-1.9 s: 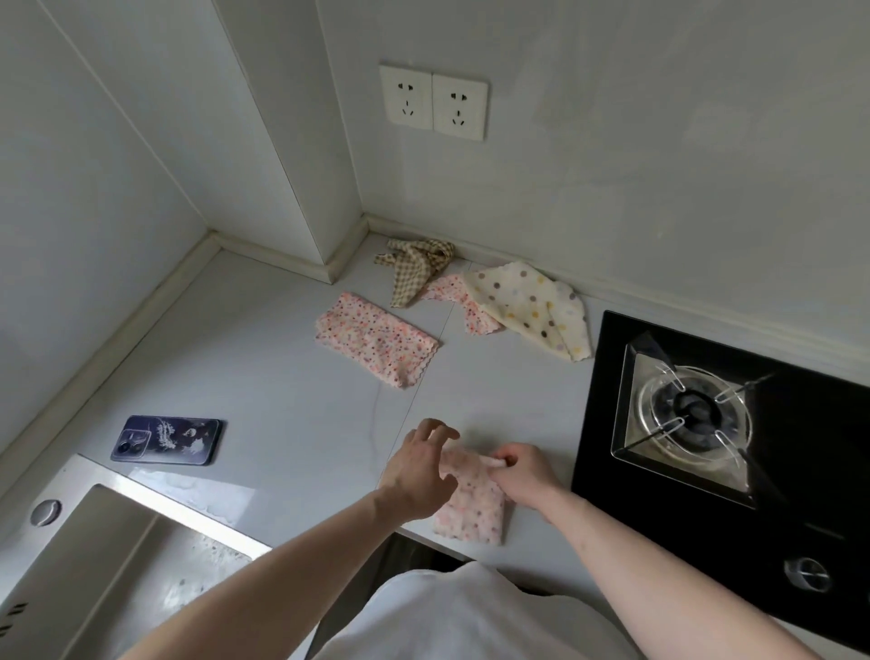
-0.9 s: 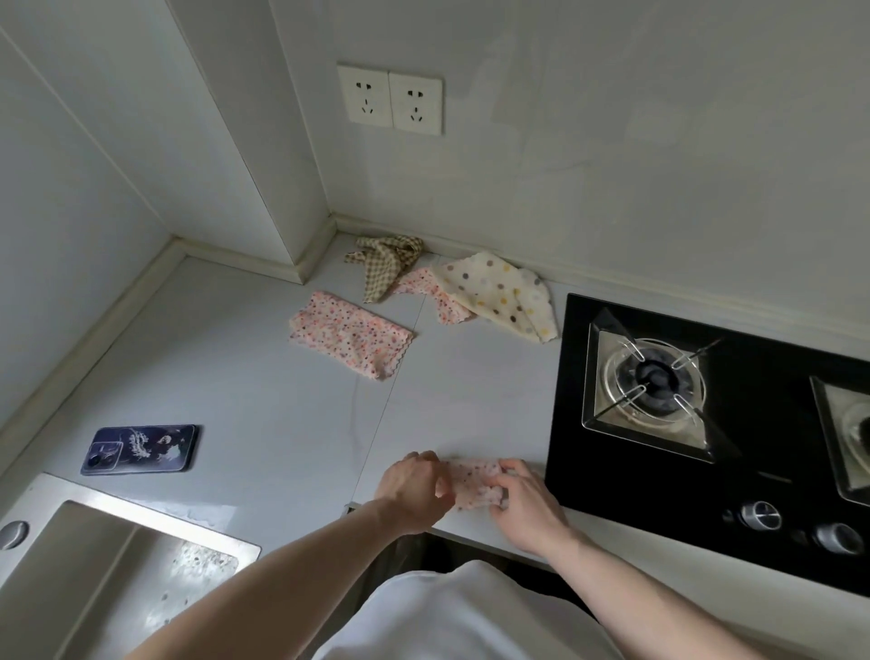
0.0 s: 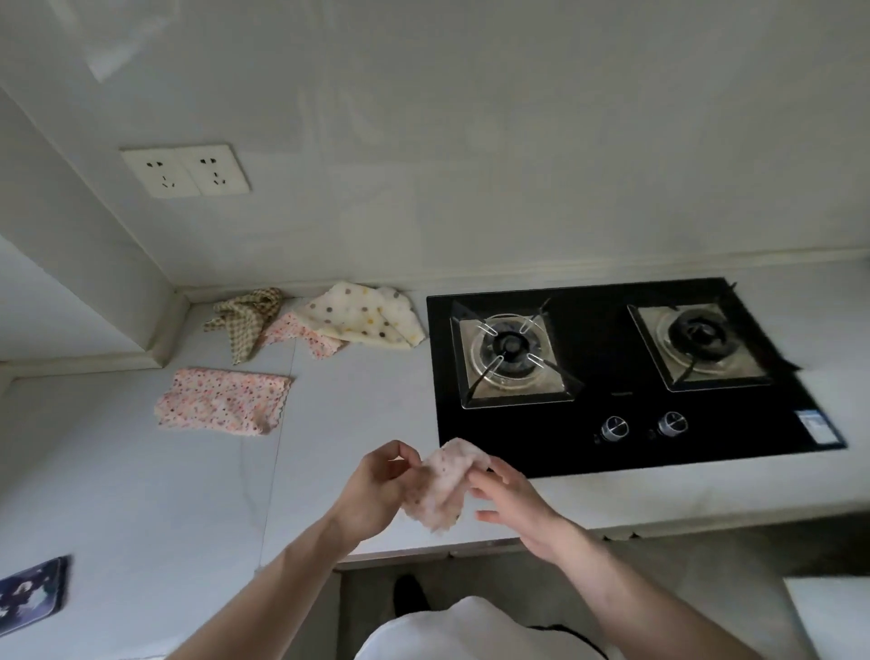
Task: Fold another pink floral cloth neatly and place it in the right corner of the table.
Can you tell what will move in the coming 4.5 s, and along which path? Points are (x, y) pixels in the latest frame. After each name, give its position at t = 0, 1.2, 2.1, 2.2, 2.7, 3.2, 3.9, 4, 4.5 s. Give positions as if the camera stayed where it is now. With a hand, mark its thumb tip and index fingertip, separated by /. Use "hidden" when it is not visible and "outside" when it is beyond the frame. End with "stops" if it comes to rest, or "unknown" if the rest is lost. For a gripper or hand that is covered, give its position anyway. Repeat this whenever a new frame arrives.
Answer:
pale pink floral cloth: (443, 484) outside outside outside outside outside outside outside hidden
left hand: (421, 469)/(412, 478) outside outside outside outside outside outside outside (840, 530)/(827, 511)
right hand: (459, 464)/(460, 455) outside outside outside outside outside outside outside (853, 453)/(868, 426)

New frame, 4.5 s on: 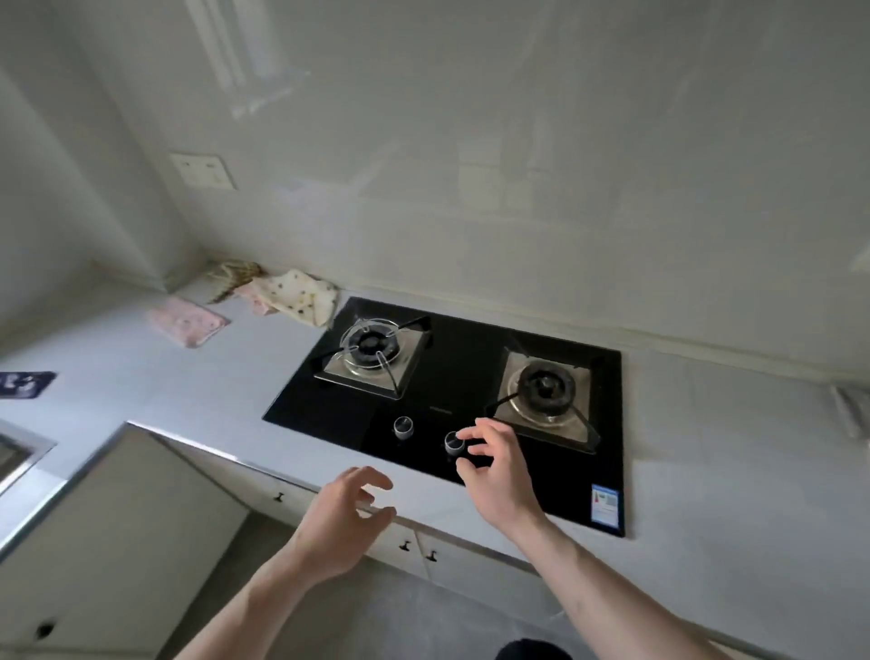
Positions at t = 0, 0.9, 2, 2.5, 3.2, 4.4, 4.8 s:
pink floral cloth: (188, 321) (188, 321) (164, 314) (156, 303) (137, 338) (174, 378) (182, 387)
left hand: (392, 505)/(391, 487) (201, 404)/(198, 385) (169, 342)/(180, 336) (146, 287)/(144, 292) (117, 316)/(118, 313) (138, 340)/(142, 341) (135, 372)/(152, 370)
right hand: (458, 462)/(457, 433) (256, 371)/(251, 354) (211, 321)/(213, 308) (181, 314)/(184, 304) (160, 319)/(163, 327) (216, 337)/(216, 337) (223, 369)/(215, 367)

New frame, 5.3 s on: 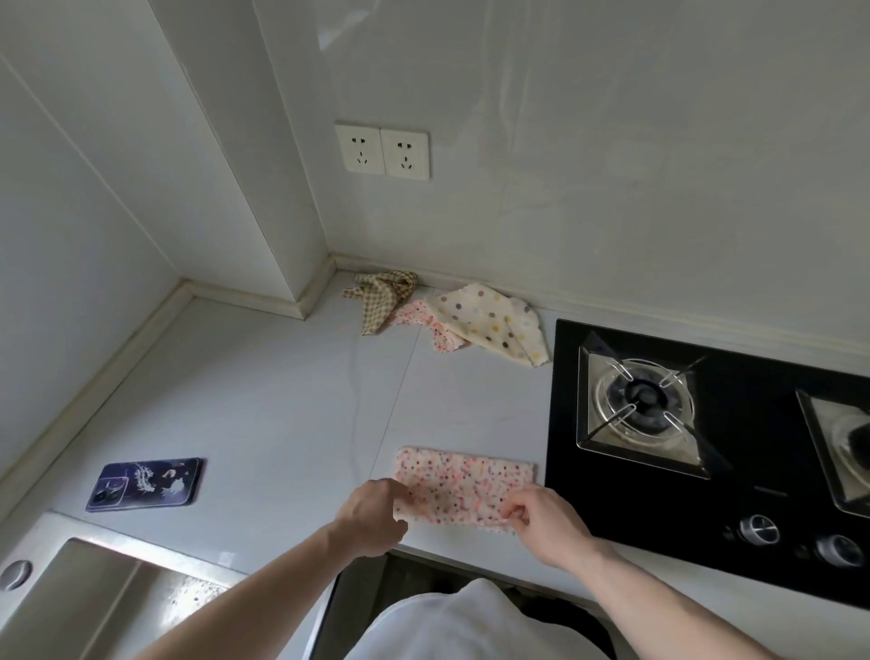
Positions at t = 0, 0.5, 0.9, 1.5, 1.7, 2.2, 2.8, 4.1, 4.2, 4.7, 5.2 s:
pink floral cloth: (462, 487) (465, 487) (470, 497) (477, 492) (459, 492) (469, 492) (476, 495) (482, 492) (481, 491) (485, 487) (492, 497)
left hand: (401, 515)/(415, 496) (438, 544)/(466, 503) (445, 548)/(470, 506) (446, 525)/(458, 487) (424, 517)/(432, 482) (451, 473)/(448, 437) (463, 470)/(468, 463) (442, 494)/(458, 494) (443, 495)/(460, 493) (459, 497)/(460, 489) (468, 491)/(467, 483)
right hand: (512, 517)/(500, 517) (514, 490)/(530, 450) (517, 492)/(522, 486) (507, 473)/(515, 460) (468, 472)/(474, 464) (497, 487)/(498, 468) (499, 476)/(508, 443) (509, 501)/(510, 501) (512, 505)/(508, 504) (513, 515)/(502, 477) (517, 518)/(512, 487)

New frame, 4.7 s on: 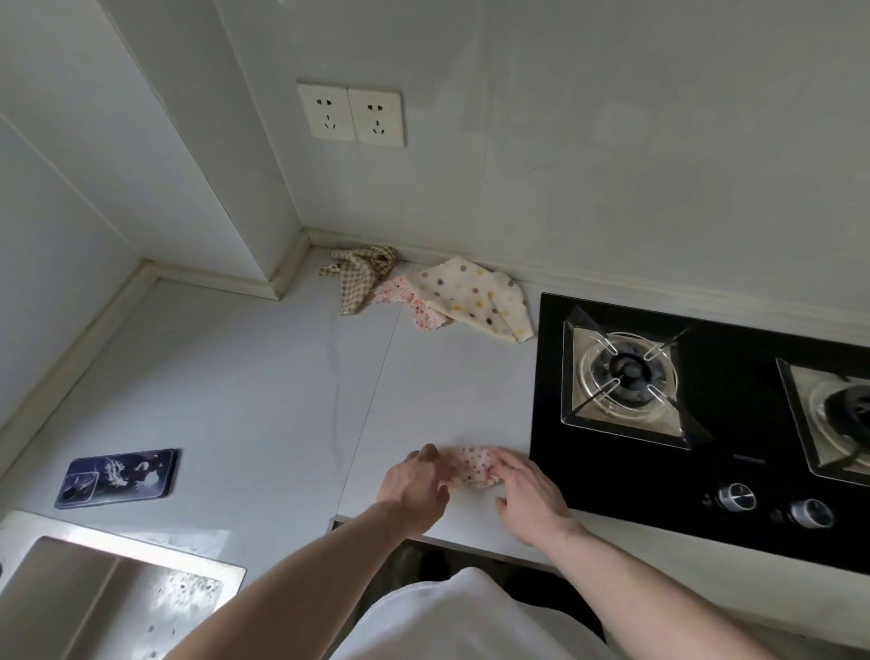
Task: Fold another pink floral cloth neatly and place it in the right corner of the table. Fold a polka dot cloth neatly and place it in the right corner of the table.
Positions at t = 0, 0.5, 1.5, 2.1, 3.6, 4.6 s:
pink floral cloth: (469, 467) (479, 477) outside outside outside outside
left hand: (443, 478)/(445, 470) (452, 472)/(452, 464) outside outside outside outside
right hand: (498, 494)/(486, 457) (501, 498)/(497, 467) outside outside outside outside

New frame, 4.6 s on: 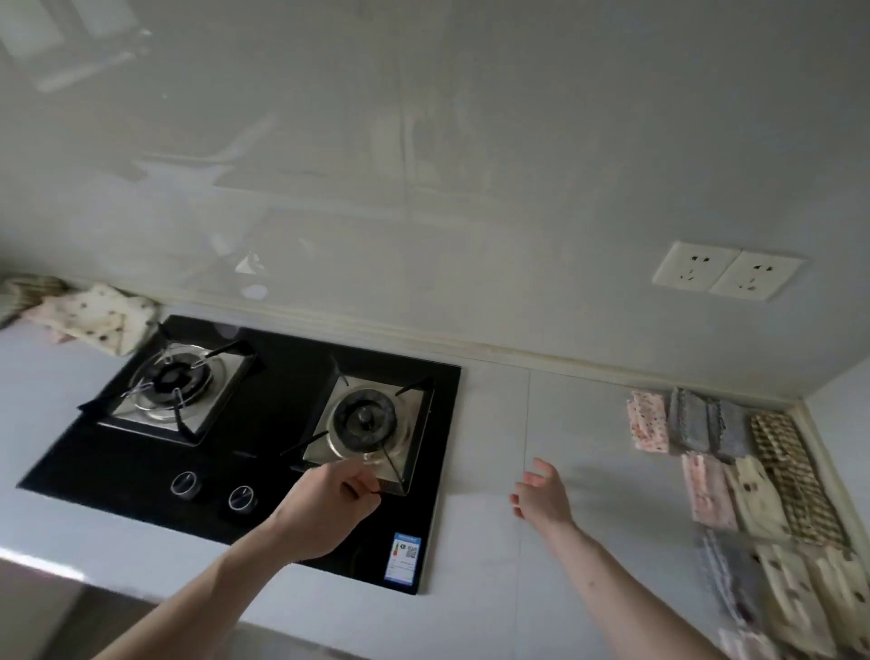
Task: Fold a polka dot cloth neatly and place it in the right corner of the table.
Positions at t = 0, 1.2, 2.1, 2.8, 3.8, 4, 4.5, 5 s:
cream polka dot cloth: (98, 318) (98, 318) (98, 318) (95, 315) outside outside outside outside
left hand: (376, 498)/(377, 497) outside outside (40, 334)/(64, 318) outside outside outside outside
right hand: (524, 491)/(533, 463) outside outside outside outside outside outside outside

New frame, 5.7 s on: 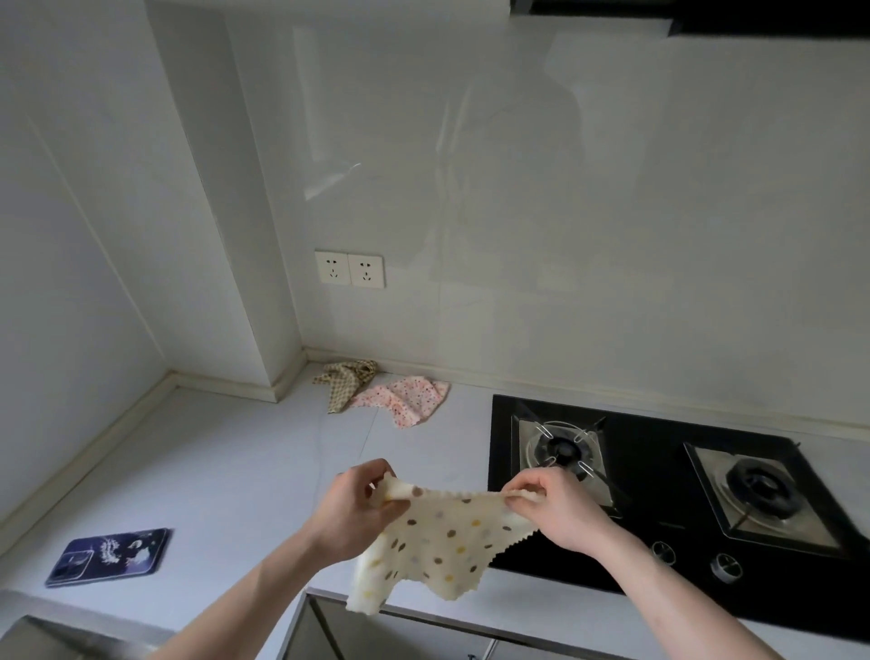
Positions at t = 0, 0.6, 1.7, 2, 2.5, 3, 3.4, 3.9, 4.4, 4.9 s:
cream polka dot cloth: (438, 539) (455, 424) (418, 517) (418, 512) (419, 510) (432, 507) (417, 506) (403, 512) (412, 510) (405, 513)
left hand: (404, 500)/(391, 499) (395, 445)/(387, 440) (368, 500)/(371, 498) (369, 490)/(373, 491) (396, 542)/(409, 523) (394, 547)/(406, 523) (389, 541)/(402, 525) (362, 528)/(373, 511) (396, 521)/(404, 503) (395, 507)/(395, 477)
right hand: (504, 498)/(500, 498) (505, 422)/(506, 423) (469, 505)/(468, 495) (470, 498)/(471, 483) (458, 506)/(472, 498) (473, 495)/(475, 496) (443, 490)/(449, 488) (398, 502)/(400, 499) (432, 503)/(449, 487) (429, 508)/(428, 500)

